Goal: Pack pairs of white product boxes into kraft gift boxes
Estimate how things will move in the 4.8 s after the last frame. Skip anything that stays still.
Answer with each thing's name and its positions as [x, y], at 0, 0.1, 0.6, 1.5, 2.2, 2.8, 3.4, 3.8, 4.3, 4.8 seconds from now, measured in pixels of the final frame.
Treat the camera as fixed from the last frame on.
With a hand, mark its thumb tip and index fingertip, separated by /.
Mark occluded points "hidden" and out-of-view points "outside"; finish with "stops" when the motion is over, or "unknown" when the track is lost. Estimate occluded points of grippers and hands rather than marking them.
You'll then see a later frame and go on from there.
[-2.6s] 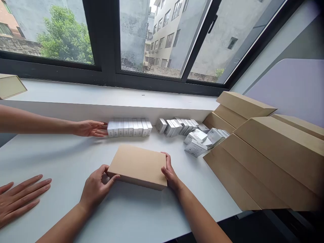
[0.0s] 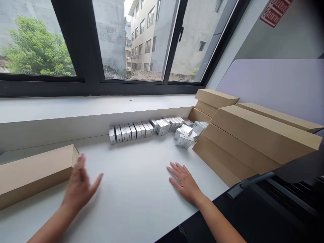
white product box: [112, 134] [112, 134] [112, 130] [109, 131] [113, 139] [131, 158] [132, 157] [128, 164] [132, 160] [114, 152]
white product box: [118, 134] [118, 134] [118, 130] [114, 131] [118, 140] [134, 161] [139, 163] [129, 162] [133, 166] [128, 163]
white product box: [124, 133] [124, 133] [123, 131] [118, 130] [124, 141] [140, 171] [162, 159] [167, 175] [168, 174] [164, 170]
white product box: [129, 132] [129, 132] [128, 130] [124, 130] [129, 142] [145, 172] [167, 164] [166, 165] [169, 167] [166, 165]
left hand: [101, 175]/[84, 156] [115, 168]/[100, 151] [132, 136]/[117, 129] [127, 136]/[105, 131] [127, 146]/[109, 141] [142, 181]/[126, 158] [135, 167]/[128, 155] [120, 157]/[121, 152] [132, 170]/[130, 158] [111, 154]/[106, 153]

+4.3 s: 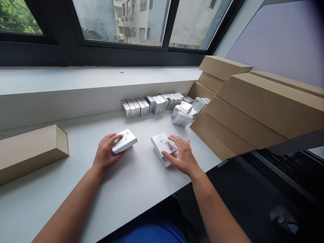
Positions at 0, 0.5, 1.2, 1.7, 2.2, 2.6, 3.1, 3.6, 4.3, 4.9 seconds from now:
white product box: [124, 140] [103, 132] [108, 140] stops
white product box: [127, 145] [121, 143] [124, 142] [134, 149] [88, 130] [106, 129] [105, 133] [106, 136] stops
white product box: [163, 153] [158, 148] [160, 160] [160, 160] [160, 160] [160, 160] [160, 160] [160, 160] [160, 160] [145, 168]
white product box: [164, 145] [161, 143] [177, 145] [175, 146] [180, 148] [185, 145] [172, 141] [171, 154] [161, 164] [151, 161]
left hand: [125, 149]/[122, 138] [101, 134]/[96, 133] [127, 152]/[129, 138] [135, 158]/[135, 141] [105, 132]/[64, 120] [114, 132]/[106, 122] [109, 140]/[99, 129] [108, 145]/[103, 131] stops
right hand: [163, 151]/[167, 139] [156, 148]/[164, 135] [175, 148]/[179, 141] [180, 150]/[185, 139] [188, 150]/[197, 137] [195, 140]/[185, 141] [176, 149]/[190, 126] [178, 148]/[164, 137] [153, 154]/[153, 137] [152, 174]/[146, 148]

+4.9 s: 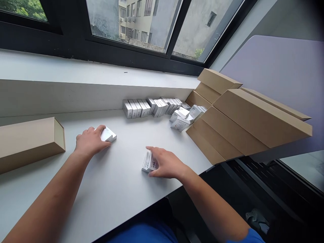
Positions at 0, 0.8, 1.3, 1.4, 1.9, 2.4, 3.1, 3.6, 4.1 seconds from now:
kraft gift box: [259, 116] [259, 116] [253, 116] [252, 116] [254, 116] [146, 138] [134, 130] [143, 128] [144, 131]
white product box: [111, 139] [118, 145] [82, 146] [78, 146] [71, 155] stops
white product box: [107, 134] [115, 141] [82, 143] [78, 143] [76, 144] stops
white product box: [148, 167] [157, 175] stops
white product box: [151, 161] [160, 171] stops
left hand: [108, 141]/[105, 129] [117, 145]/[118, 138] [108, 145]/[107, 143] [104, 145]/[105, 143] [123, 136]/[121, 124] [109, 120]/[121, 126] [99, 114]/[117, 117] [124, 126]/[119, 122] [125, 140]/[120, 144]
right hand: [152, 173]/[146, 148] [161, 172]/[156, 146] unknown

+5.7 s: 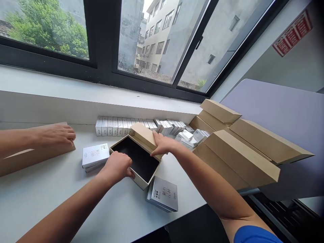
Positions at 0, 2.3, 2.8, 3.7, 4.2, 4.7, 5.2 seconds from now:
kraft gift box: [137, 155] [127, 152] [127, 152] [127, 152] [127, 152] [127, 150] [125, 156]
white product box: [95, 162] hidden [118, 164] [118, 163] hidden hidden hidden
white product box: [96, 154] hidden [120, 158] [119, 159] [116, 160] [116, 160] hidden
white product box: [161, 198] [160, 149] [140, 145] [133, 158] hidden hidden hidden
white product box: [165, 193] [168, 152] [145, 143] [133, 154] [141, 159] [141, 159] hidden
right hand: [153, 151]/[152, 132] [161, 163]/[169, 136] [142, 157]/[145, 130] [132, 166]/[126, 152] [133, 144]/[132, 146] [149, 124]/[146, 123] [149, 180]/[150, 144]

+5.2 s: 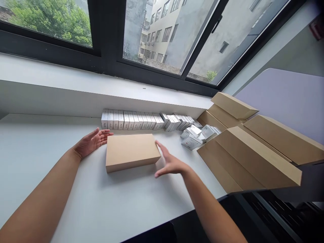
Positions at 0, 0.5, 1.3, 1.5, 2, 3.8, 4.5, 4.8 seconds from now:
kraft gift box: [132, 151] [81, 148] [46, 143] stops
white product box: [105, 120] [105, 120] [105, 120] [105, 120] [106, 117] hidden [156, 164] [152, 159]
white product box: [110, 120] [110, 120] [110, 120] [110, 120] [111, 118] hidden [156, 157] [153, 155]
white product box: [116, 120] [116, 120] [116, 120] [116, 120] [116, 119] hidden [165, 154] [162, 153]
white product box: [121, 121] [121, 121] [121, 121] [121, 121] [121, 119] hidden [170, 151] [170, 152]
right hand: [157, 177]/[157, 139] [91, 182]/[101, 149] [84, 202]/[80, 177] [141, 171]/[141, 156] unknown

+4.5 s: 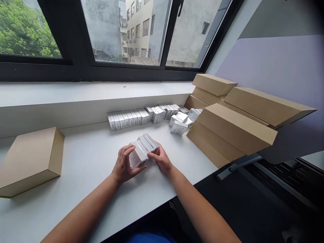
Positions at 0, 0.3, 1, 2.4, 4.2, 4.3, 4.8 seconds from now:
white product box: [135, 156] [134, 153] [117, 153] [111, 146] [91, 143] [92, 143] [94, 146]
white product box: [140, 151] [139, 149] [92, 152] stops
white product box: [146, 146] [146, 146] [154, 167] [152, 150] [159, 142] [156, 143] [157, 144]
white product box: [151, 142] [154, 142] [149, 156] [159, 145] [150, 147] stops
left hand: [144, 166]/[136, 148] [140, 163]/[129, 140] [119, 165]/[120, 138] [105, 141]/[104, 134] [96, 150]/[87, 132] [95, 154]/[90, 138] [96, 157]/[87, 148]
right hand: [149, 152]/[150, 139] [151, 148]/[158, 139] [158, 153]/[154, 141] [161, 145]/[163, 143] [156, 149]/[161, 139] [155, 150]/[159, 140] [153, 150]/[159, 140]

